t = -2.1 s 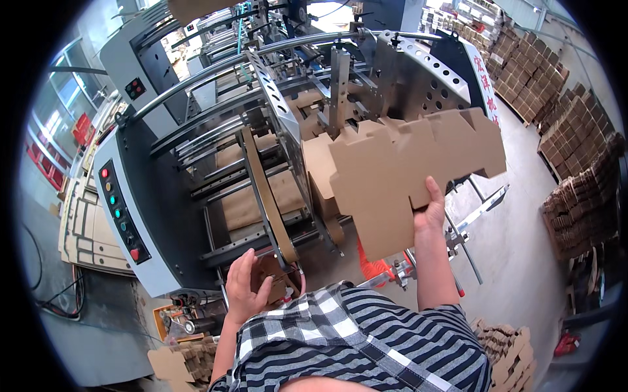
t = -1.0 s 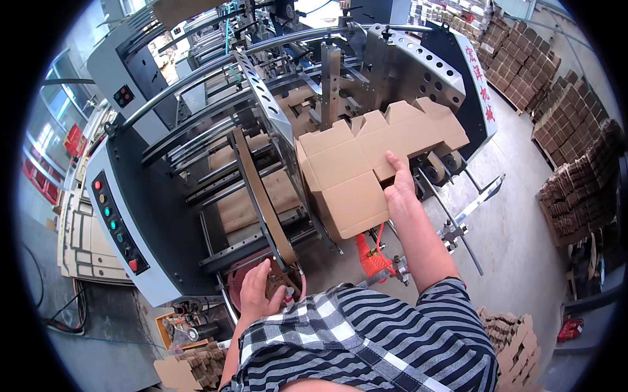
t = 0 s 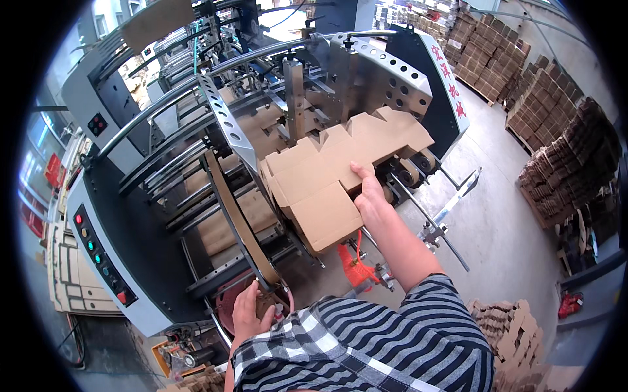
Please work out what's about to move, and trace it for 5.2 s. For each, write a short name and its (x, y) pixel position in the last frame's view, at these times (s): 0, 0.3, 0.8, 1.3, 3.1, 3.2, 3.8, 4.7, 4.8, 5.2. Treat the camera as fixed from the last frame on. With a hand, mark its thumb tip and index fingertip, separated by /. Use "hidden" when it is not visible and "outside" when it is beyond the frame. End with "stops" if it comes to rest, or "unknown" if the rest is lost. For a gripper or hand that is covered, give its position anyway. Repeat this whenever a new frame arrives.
stack of brown die-cut cardboard blanks: (339, 162) (337, 164) (334, 161) (326, 156) (317, 151) (317, 149) (315, 151) (314, 156) stops
left hand: (273, 310)/(256, 283) (274, 311)/(257, 284) (275, 313)/(258, 286) (276, 312)/(260, 285) (276, 314)/(263, 285) (276, 315)/(262, 285) (273, 316)/(261, 288) (279, 316)/(272, 294) stops
right hand: (352, 162)/(349, 163) (348, 160)/(347, 161) (345, 154)/(345, 156) (335, 151)/(337, 154) (324, 141)/(325, 143) (325, 141)/(325, 142) (320, 145)/(320, 147) (332, 151)/(334, 163) (339, 167)/(339, 174) (319, 209)/(327, 210)

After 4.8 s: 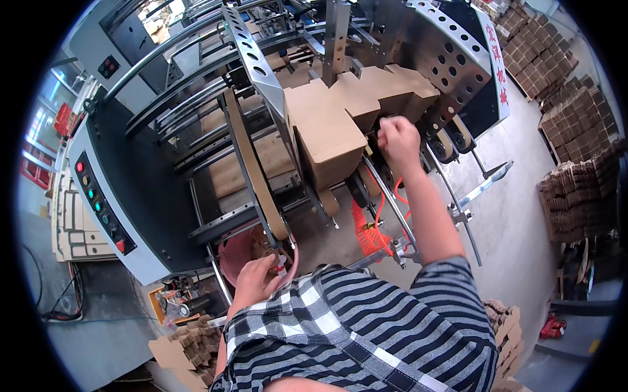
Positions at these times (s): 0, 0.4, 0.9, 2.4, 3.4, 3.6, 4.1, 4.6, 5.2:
left hand: (279, 278)/(274, 255) (279, 279)/(276, 255) (281, 278)/(279, 256) (288, 272)/(286, 252) (289, 271)/(288, 254) (288, 271)/(288, 253) (285, 275)/(283, 256) (288, 273)/(285, 255) (296, 268)/(292, 250)
right hand: (377, 125)/(375, 133) (345, 167)/(353, 168) (349, 166)/(357, 168) (414, 125)/(417, 125) (423, 119)/(426, 118) (426, 117)/(427, 117) (390, 115)/(391, 115) (388, 119)/(389, 120) (377, 131)/(377, 131)

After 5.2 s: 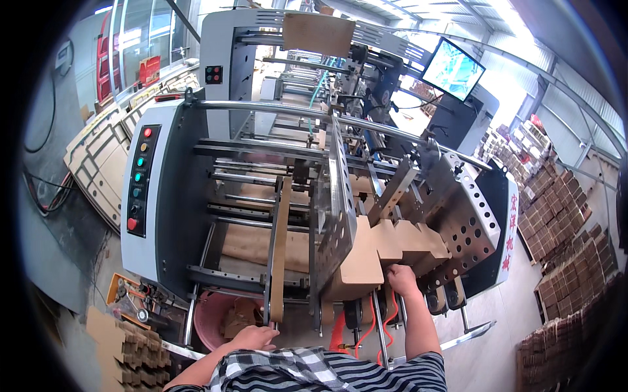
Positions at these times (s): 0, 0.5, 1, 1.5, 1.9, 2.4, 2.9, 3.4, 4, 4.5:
right hand: (389, 271)/(389, 270) (384, 268)/(388, 272) (385, 268)/(388, 270) (390, 282)/(390, 281) (360, 300)/(358, 300) (360, 295)/(359, 297) (365, 288)/(368, 292) (380, 288)/(380, 288) (440, 244)/(433, 250) (436, 244)/(433, 255)

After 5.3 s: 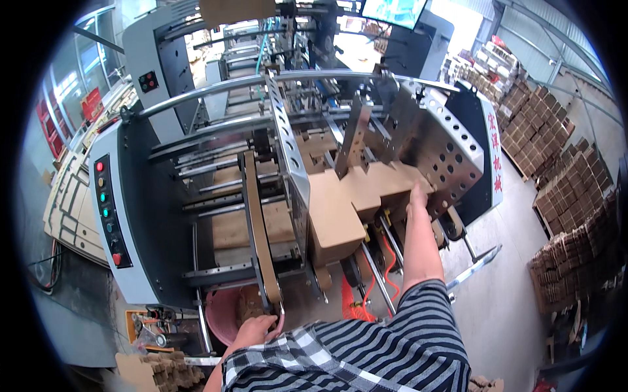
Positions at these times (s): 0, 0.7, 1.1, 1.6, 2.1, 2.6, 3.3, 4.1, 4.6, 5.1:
right hand: (416, 177)/(415, 189) (394, 192)/(398, 192) (370, 223)/(383, 212) (370, 218)/(371, 216) (384, 196)/(383, 198) (383, 194)/(378, 194) (407, 195)/(393, 203) (407, 180)/(399, 184) (406, 179)/(399, 183) (413, 181)/(402, 187)

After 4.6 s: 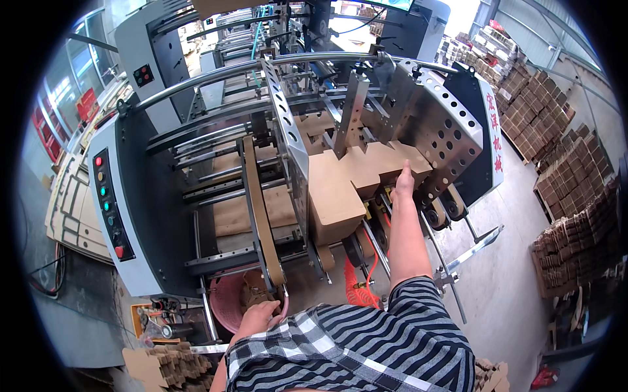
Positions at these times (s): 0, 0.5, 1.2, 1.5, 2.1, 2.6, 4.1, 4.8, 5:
stack of brown die-cut cardboard blanks: (142, 374) (142, 374) (142, 374) (142, 374) outside outside outside outside outside
left hand: (281, 319)/(278, 303) (284, 318)/(281, 302) (242, 329)/(232, 320) (163, 374)/(151, 371) outside outside outside outside outside
right hand: (408, 158)/(400, 163) (414, 160)/(403, 166) (210, 301)/(190, 288) (173, 339)/(166, 331) (142, 340)/(152, 335) (140, 349)/(147, 341) (165, 345)/(156, 345) stops

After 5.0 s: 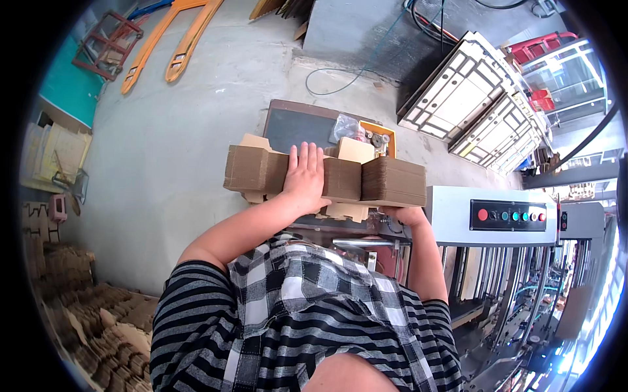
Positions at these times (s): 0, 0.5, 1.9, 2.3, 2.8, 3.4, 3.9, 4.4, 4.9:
left hand: (326, 200)/(317, 149) (319, 198)/(316, 156) (322, 199)/(318, 155) (321, 196)/(316, 158) (322, 199)/(318, 157) (324, 198)/(321, 157) (324, 196)/(320, 161) stops
right hand: (381, 211)/(383, 194) (379, 211)/(381, 194) (411, 190)/(418, 192) (411, 207)/(417, 207) (389, 184)/(395, 187) (419, 248)/(422, 241) (344, 189)/(343, 149) (341, 190)/(342, 155) (327, 193)/(332, 171)

